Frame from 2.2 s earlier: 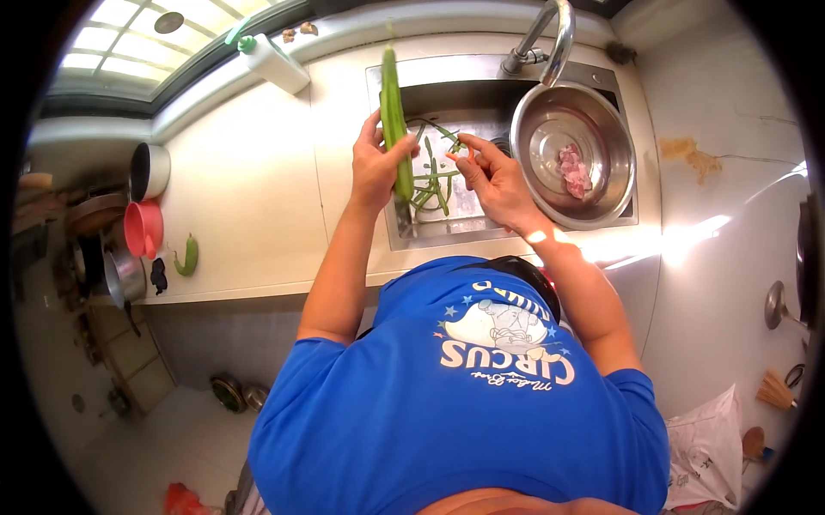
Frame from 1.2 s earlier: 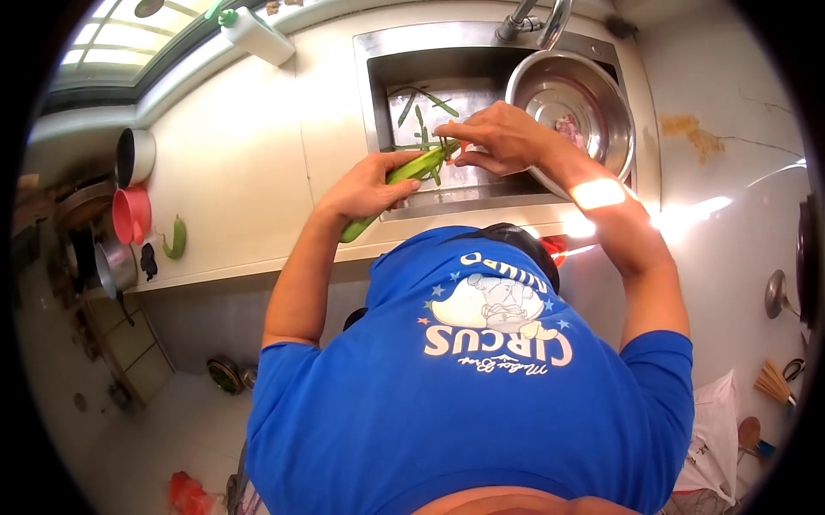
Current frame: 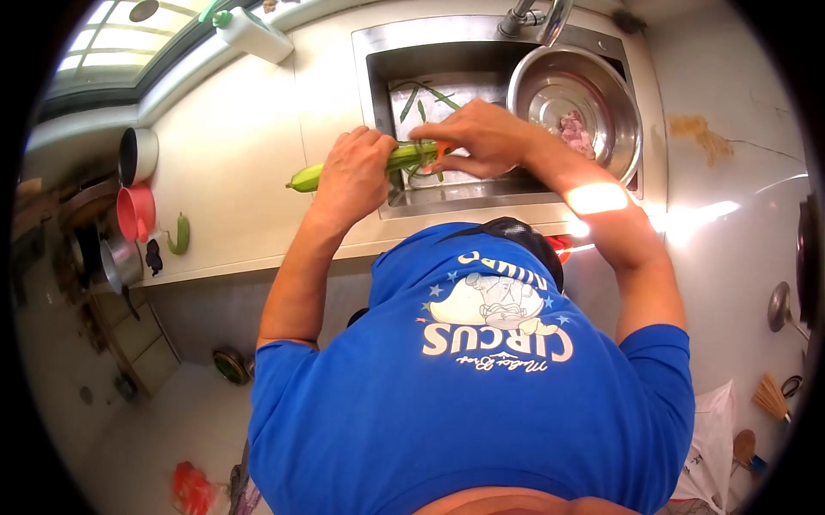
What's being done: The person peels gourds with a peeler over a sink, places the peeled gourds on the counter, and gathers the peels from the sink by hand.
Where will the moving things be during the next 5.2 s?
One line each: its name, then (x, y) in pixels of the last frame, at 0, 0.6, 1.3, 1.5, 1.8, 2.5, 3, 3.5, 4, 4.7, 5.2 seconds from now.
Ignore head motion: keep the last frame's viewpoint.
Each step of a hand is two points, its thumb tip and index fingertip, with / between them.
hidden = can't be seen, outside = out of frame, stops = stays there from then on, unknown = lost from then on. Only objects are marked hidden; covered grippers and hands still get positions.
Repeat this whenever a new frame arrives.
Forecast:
straight green gourd: (366, 165) (373, 164) (397, 174) (389, 190) (361, 187) (316, 113) (307, 121) stops
curved green gourd: (182, 237) (182, 237) (182, 237) (182, 237) (182, 237) (182, 237) (182, 237) (188, 221) (299, 181) (421, 188) (397, 146)
orange peeler: (441, 151) (480, 107) (435, 136) (454, 131) (462, 148) (454, 165) (433, 179) (409, 183) (373, 158) (474, 133) (450, 164)
left hand: (378, 163)/(388, 154) (369, 166)/(374, 159) (414, 177)/(397, 184) (405, 163)/(403, 175) (353, 154)/(361, 154) (288, 109)/(291, 116) (226, 184)/(219, 189) (194, 222)/(186, 220) (263, 154)/(301, 142) (416, 129)/(450, 150) (367, 138)/(384, 125)
right hand: (436, 170)/(415, 139) (461, 125)/(456, 85) (441, 149)/(442, 119) (445, 137)/(451, 109) (450, 157)/(459, 130) (446, 173)/(454, 149) (423, 168)/(427, 162) (398, 173)/(404, 163) (364, 158)/(363, 139) (458, 179)/(448, 107) (420, 169)/(422, 151)

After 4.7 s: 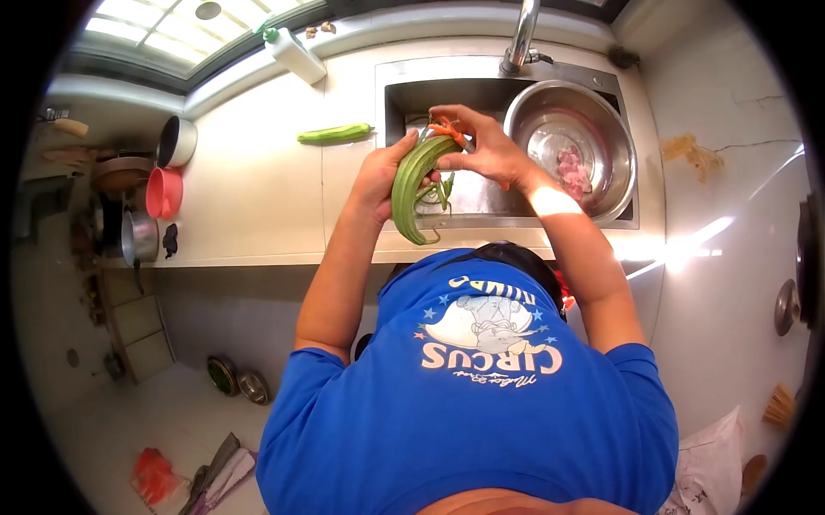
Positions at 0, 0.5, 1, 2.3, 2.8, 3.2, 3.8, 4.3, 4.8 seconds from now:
curved green gourd: (407, 180) (390, 141) (399, 147) (362, 94) (371, 109) (364, 91) (371, 109) (350, 94) (357, 100)
orange peeler: (452, 133) (432, 160) (412, 132) (396, 156) (387, 93) (386, 128) (393, 94) (371, 123) (382, 92)
left hand: (406, 130)/(435, 151) (367, 133)/(382, 126) (378, 127)/(401, 125) (335, 80)/(367, 79) (353, 89)/(375, 89) (335, 78)/(360, 78) (349, 78)/(379, 78) (321, 74)/(350, 74) (328, 71)/(363, 70)
right hand: (436, 168)/(434, 114) (405, 159)/(412, 151) (396, 117)/(405, 111) (381, 154)/(397, 152) (365, 90)/(384, 86) (359, 119)/(382, 111) (367, 92)/(387, 91) (340, 120)/(363, 117) (350, 89)/(375, 82)

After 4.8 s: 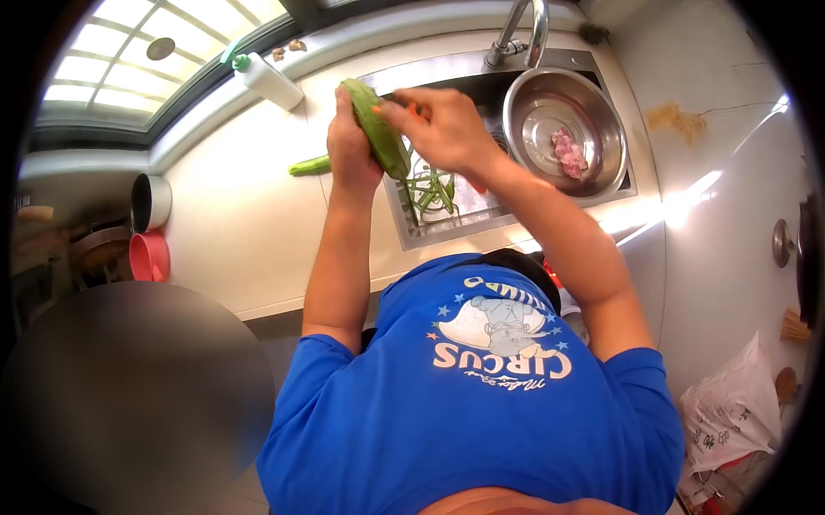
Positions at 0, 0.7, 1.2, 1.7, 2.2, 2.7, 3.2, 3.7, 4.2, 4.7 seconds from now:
curved green gourd: (376, 124) (356, 117) (380, 127) (357, 127) (390, 137) (338, 113) (378, 128) (356, 123) (377, 134) (366, 122)
orange peeler: (415, 113) (420, 178) (395, 102) (432, 178) (405, 100) (431, 188) (399, 101) (430, 176) (416, 129) (403, 140)
left hand: (336, 94)/(374, 88) (314, 90)/(345, 89) (345, 97)/(372, 93) (316, 95)/(357, 92) (356, 99)/(385, 94) (304, 85)/(341, 80) (347, 95)/(378, 89) (329, 93)/(362, 89) (353, 101)/(385, 98) (343, 99)/(374, 98)
right hand: (383, 114)/(398, 101) (394, 182)/(409, 160) (370, 99)/(389, 97) (418, 182)/(428, 164) (376, 101)/(384, 97) (413, 195)/(423, 174) (370, 100)/(385, 89) (408, 184)/(420, 170) (392, 128)/(401, 104) (376, 146)/(396, 136)

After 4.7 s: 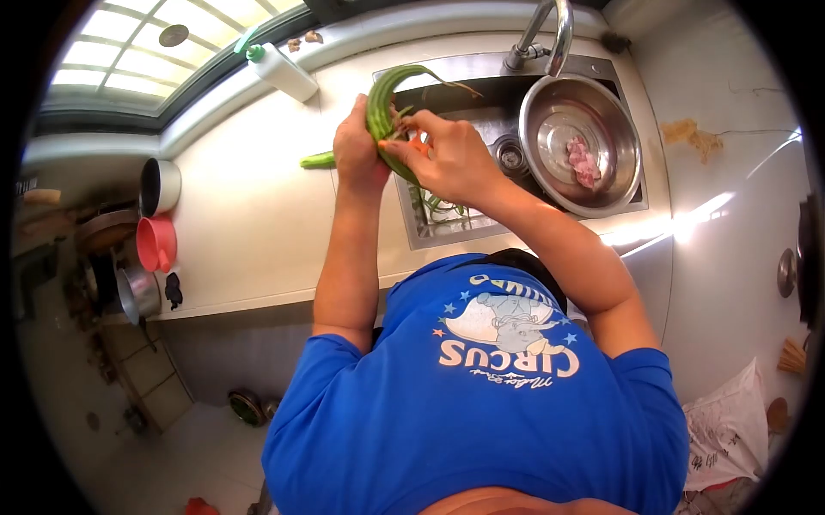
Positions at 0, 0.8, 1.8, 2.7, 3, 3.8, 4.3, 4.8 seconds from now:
curved green gourd: (380, 122) (389, 122) (374, 117) (369, 109) (377, 109) (384, 118) (363, 111) (360, 112)
orange peeler: (418, 144) (419, 124) (460, 155) (453, 192) (449, 150) (428, 140) (412, 165) (437, 179)
left hand: (358, 98)/(390, 97) (369, 86)/(398, 89) (345, 82)/(378, 78) (333, 79)/(364, 71) (340, 76)/(374, 69) (342, 91)/(380, 81) (318, 85)/(350, 75) (331, 93)/(356, 82)
right hand: (390, 150)/(410, 139) (395, 130)/(411, 101) (436, 162)/(449, 147) (432, 197)/(447, 179) (424, 155)/(439, 141) (404, 141)/(418, 125) (386, 167)/(405, 156) (416, 185)/(426, 162)

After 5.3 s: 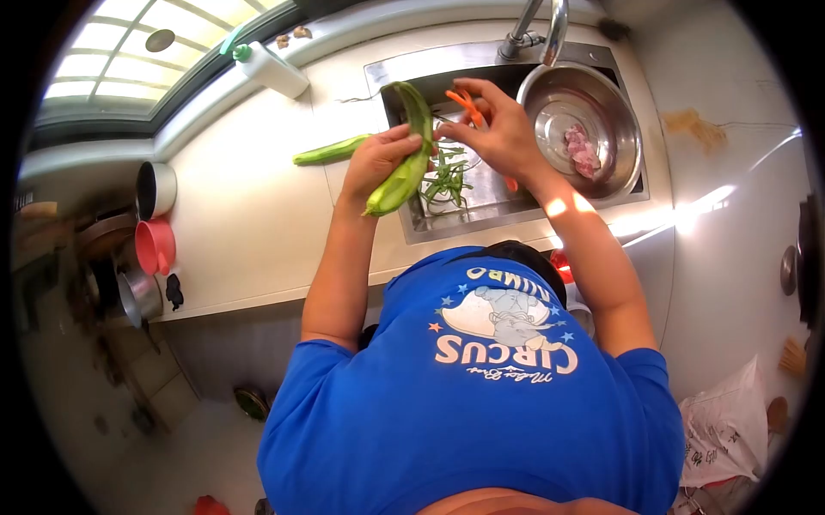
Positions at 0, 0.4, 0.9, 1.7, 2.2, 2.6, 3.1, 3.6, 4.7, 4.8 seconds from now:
curved green gourd: (418, 152) (403, 139) (375, 139) (385, 122) (362, 109) (360, 117) (358, 115) (365, 112) (369, 100) (369, 111)
orange peeler: (473, 112) (483, 122) (477, 149) (414, 130) (434, 187) (420, 147) (402, 126) (429, 187) (446, 164) (450, 149)
left hand: (415, 136)/(432, 128) (349, 116)/(416, 116) (343, 117)/(388, 111) (358, 115)/(394, 102) (326, 86)/(355, 77) (342, 110)/(357, 98) (326, 114)/(363, 97) (305, 101)/(341, 92) (314, 91)/(336, 84) (330, 91)/(349, 88)
right hand: (441, 132)/(457, 88) (451, 117)/(463, 108) (457, 128)/(456, 131) (388, 126)/(400, 110) (421, 190)/(427, 168) (408, 154)/(415, 131) (373, 133)/(388, 102) (414, 191)/(423, 164) (430, 171)/(441, 149) (429, 155)/(442, 136)

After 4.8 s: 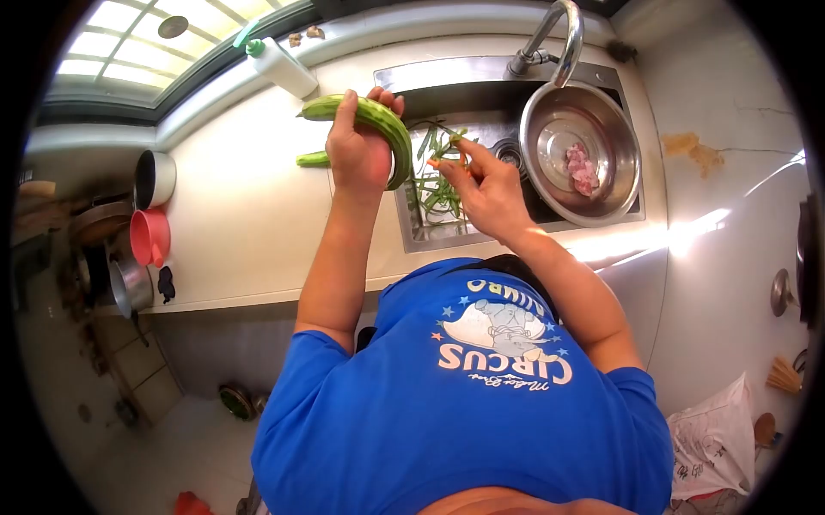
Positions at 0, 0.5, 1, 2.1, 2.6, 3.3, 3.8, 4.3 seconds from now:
curved green gourd: (382, 118) (388, 117) (388, 113) (395, 145) (367, 132) (368, 146) (377, 138) (381, 142)
orange peeler: (459, 162) (434, 154) (448, 169) (432, 163) (427, 189) (470, 171) (399, 167) (418, 187)
left hand: (345, 95)/(363, 94) (363, 98)/(381, 96) (332, 106)/(362, 93) (371, 107)/(381, 86) (332, 97)/(349, 84) (359, 106)/(365, 92) (374, 113)/(370, 89) (381, 111)/(375, 87)
right hand: (439, 167)/(452, 149) (413, 155)/(427, 131) (425, 172)/(445, 144) (418, 155)/(416, 147) (417, 193)/(420, 186) (453, 171)/(474, 119) (394, 172)/(398, 145) (422, 193)/(415, 169)

